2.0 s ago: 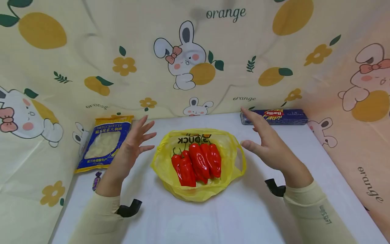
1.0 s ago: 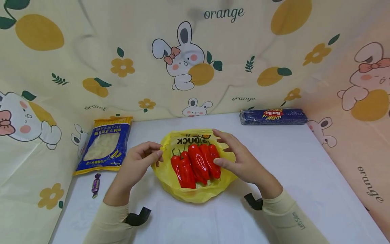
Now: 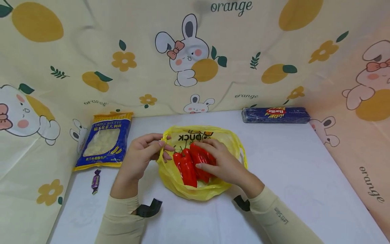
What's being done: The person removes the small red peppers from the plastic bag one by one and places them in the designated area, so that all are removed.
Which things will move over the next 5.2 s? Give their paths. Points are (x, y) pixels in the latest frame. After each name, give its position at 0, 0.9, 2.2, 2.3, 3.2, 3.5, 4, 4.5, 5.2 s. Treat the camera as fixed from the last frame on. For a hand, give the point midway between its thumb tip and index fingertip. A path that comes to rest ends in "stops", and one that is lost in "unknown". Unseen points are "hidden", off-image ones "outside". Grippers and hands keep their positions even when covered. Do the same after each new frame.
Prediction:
small red pepper: (199, 160) (197, 159) (228, 148) (234, 147) (255, 157) (255, 157) (250, 161) (247, 161) (247, 161)
right hand: (199, 154) (194, 161) (231, 140) (237, 138) (257, 146) (256, 148) (252, 151) (256, 146) (263, 133)

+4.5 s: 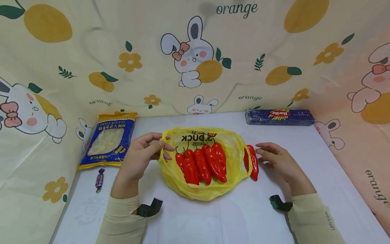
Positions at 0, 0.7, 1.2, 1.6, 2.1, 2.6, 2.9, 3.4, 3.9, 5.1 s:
small red pepper: (215, 164) (215, 164) (215, 164) (215, 164) (215, 164) (215, 164) (215, 164) (213, 161) (212, 161) (235, 156)
right hand: (260, 147) (267, 135) (261, 133) (247, 138) (229, 146) (215, 151) (211, 155) (210, 159) (210, 154) (239, 147)

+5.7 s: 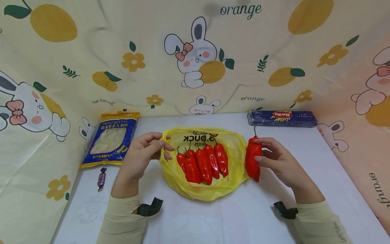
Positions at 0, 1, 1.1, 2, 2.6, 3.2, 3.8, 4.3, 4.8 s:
small red pepper: (253, 159) (268, 160) (268, 161) (258, 165) (252, 164) stops
right hand: (258, 149) (270, 148) (270, 148) (261, 152) (262, 149) (269, 140) (251, 144) (227, 152) (209, 156)

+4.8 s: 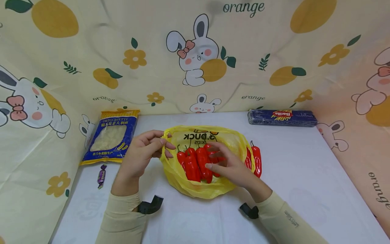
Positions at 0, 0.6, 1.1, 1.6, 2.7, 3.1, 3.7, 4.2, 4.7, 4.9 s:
small red pepper: (204, 165) (203, 162) (202, 161) (201, 160) (213, 160) (223, 162) (251, 158) (270, 158) (268, 161) (267, 163)
right hand: (209, 154) (201, 156) (202, 157) (205, 156) (218, 152) (227, 152) (256, 147) (275, 148) (272, 153) (270, 155)

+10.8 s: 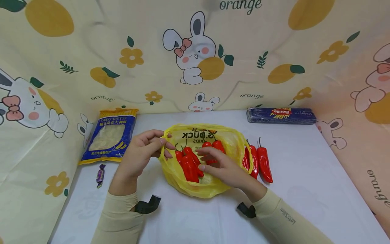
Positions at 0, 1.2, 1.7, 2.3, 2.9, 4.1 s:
small red pepper: (190, 169) (191, 170) (193, 170) (203, 163) (224, 161) (278, 159)
right hand: (201, 159) (188, 168) (190, 165) (203, 155) (229, 152) (280, 148)

